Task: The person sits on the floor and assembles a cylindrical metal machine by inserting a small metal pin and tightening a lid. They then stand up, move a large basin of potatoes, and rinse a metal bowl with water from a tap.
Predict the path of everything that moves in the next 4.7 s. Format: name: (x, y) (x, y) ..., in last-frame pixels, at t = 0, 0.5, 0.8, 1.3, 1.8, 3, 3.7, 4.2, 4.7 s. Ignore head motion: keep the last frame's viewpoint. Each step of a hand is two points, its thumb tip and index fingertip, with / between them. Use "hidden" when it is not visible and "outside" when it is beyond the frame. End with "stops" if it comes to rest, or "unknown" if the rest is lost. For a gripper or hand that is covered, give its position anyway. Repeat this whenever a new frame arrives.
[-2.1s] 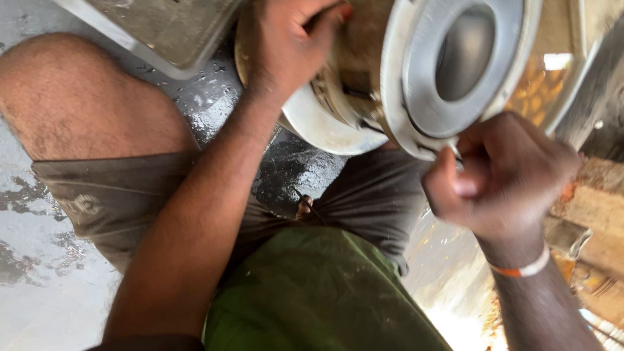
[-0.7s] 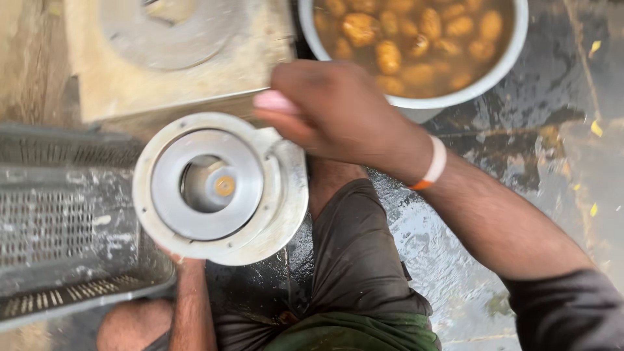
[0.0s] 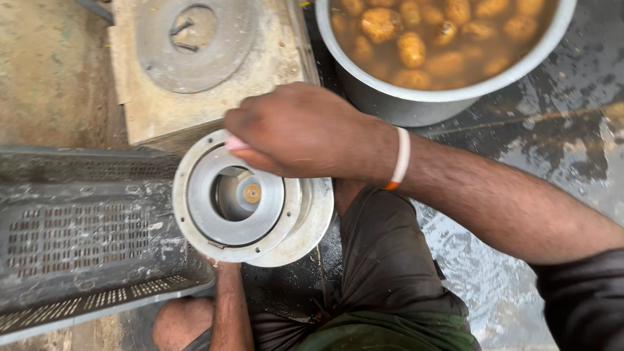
pink-handled hex key: (236, 144) hidden hidden hidden hidden hidden hidden (251, 162) (260, 172)
right hand: (237, 157)/(252, 139) (252, 175)/(255, 170) (257, 177)/(258, 169) (257, 181)/(260, 171) (266, 182)/(244, 169) (260, 182)/(259, 165) (246, 195)/(292, 158) (244, 214)/(309, 189) (243, 204)/(290, 185)

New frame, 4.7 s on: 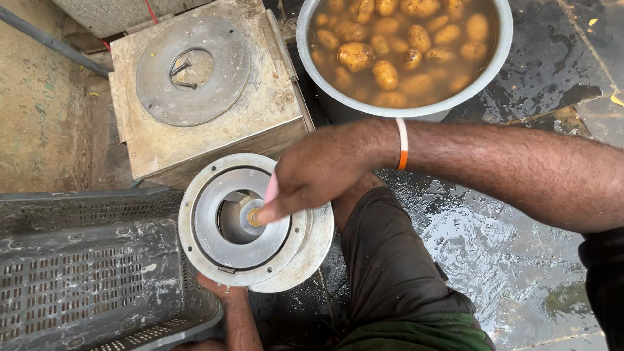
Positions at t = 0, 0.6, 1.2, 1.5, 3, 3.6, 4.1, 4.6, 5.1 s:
pink-handled hex key: (272, 188) (271, 181) (278, 192) (282, 198) (264, 178) (260, 171) (297, 191) (290, 203) (283, 206)
right hand: (261, 217)/(298, 200) (270, 194)/(284, 166) (267, 182)/(266, 164) (275, 192)/(259, 173) (257, 195)/(262, 171) (259, 177)/(264, 163) (287, 179)/(284, 171) (276, 214)/(271, 193) (265, 199)/(263, 179)

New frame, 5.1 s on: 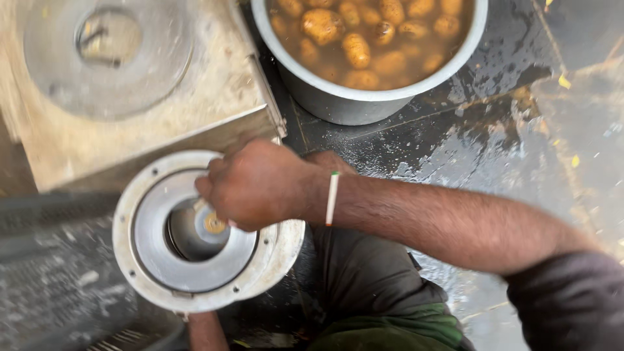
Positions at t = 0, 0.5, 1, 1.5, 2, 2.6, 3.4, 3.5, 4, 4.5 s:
pink-handled hex key: (251, 223) (242, 230) (242, 189) (236, 196) (230, 204) (237, 232) (258, 310) (251, 310) (220, 317) (197, 318)
right hand: (227, 212)/(223, 189) (241, 264)/(224, 217) (227, 182)/(237, 184) (229, 192)/(243, 174) (230, 233)/(234, 188) (205, 193)/(213, 176) (214, 311)/(248, 291) (213, 313)/(249, 296) (207, 338)/(217, 307) (193, 331)/(191, 319)

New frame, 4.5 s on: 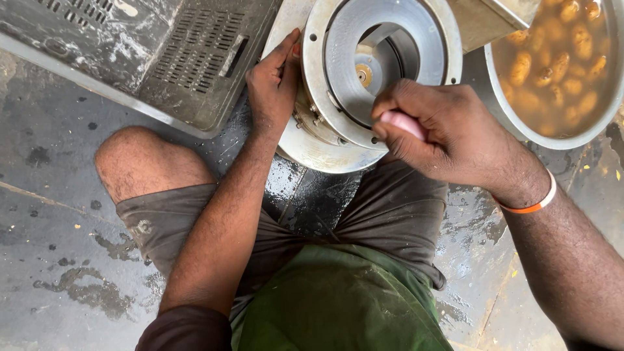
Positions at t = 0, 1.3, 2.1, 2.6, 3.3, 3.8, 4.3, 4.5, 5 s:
pink-handled hex key: (400, 124) (393, 128) (424, 96) outside (480, 167) (408, 167) (544, 160) stops
left hand: (294, 54)/(295, 31) (291, 53)/(292, 34) (291, 46)/(291, 57) (286, 58)/(287, 34) outside outside outside outside outside
right hand: (381, 131)/(381, 121) (373, 145)/(360, 141) (400, 108)/(412, 95) outside (529, 163)/(529, 156) (435, 166)/(430, 164) (542, 172)/(526, 178) (522, 120)/(511, 118) outside

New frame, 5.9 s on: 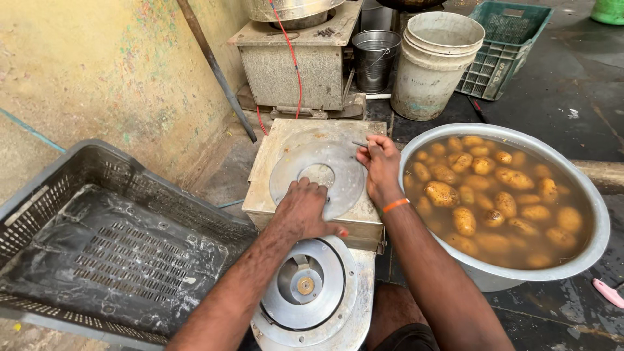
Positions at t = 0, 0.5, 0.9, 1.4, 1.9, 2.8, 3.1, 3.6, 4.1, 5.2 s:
round metal lid with centre hole: (317, 177) (308, 217) (297, 273) (295, 297) (299, 285) (303, 279) (298, 279) (294, 281) (297, 280) (300, 278)
steel bolt: (361, 144) (438, 314) (387, 291) hidden hidden (364, 302) (357, 303) (345, 306) (333, 309) (333, 311)
steel bolt: hidden hidden hidden hidden (243, 335) (244, 287) (231, 290) stops
left hand: (343, 234)/(319, 199) (281, 260)/(293, 242) (280, 330)/(286, 313) outside/(282, 348) (259, 349)/(268, 302) (265, 291)/(268, 263) (253, 282)/(258, 265) (243, 279)/(259, 264) stops
right hand: (368, 140)/(367, 135) (448, 302)/(442, 291) (399, 290)/(394, 280) (382, 295)/(374, 288) (350, 299)/(360, 274) (363, 310)/(359, 284) (356, 322)/(353, 312) (330, 326)/(330, 315) (334, 322)/(336, 311) (336, 326)/(334, 313)

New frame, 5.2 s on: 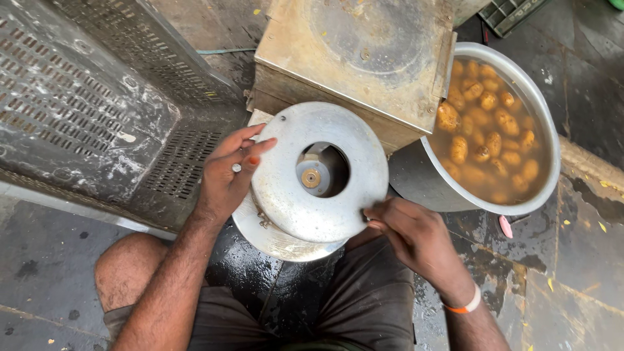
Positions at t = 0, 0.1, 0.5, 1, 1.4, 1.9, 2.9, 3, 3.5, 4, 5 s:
steel bolt: (236, 168) (219, 164) (249, 135) (283, 100) (280, 109) (277, 119) (282, 116) (282, 116) (281, 119) (268, 124) (280, 120)
left hand: (257, 156)/(270, 143) (232, 144)/(249, 136) (227, 88)/(240, 105) (290, 98)/(296, 92) (292, 108)/(298, 99) (299, 117)/(285, 86) (290, 120)/(283, 111) (293, 121)/(292, 100) (295, 127)/(276, 112) (286, 122)/(275, 121) (285, 120)/(291, 103)
right hand: (370, 232)/(368, 219) (366, 227)/(380, 222) (365, 233)/(371, 221) (365, 231)/(366, 218) (362, 232)/(365, 220) (360, 232)/(367, 222) (366, 231)/(374, 218) (360, 242)/(364, 209) (368, 235)/(365, 220) (360, 238)/(366, 213) (360, 236)/(367, 215)

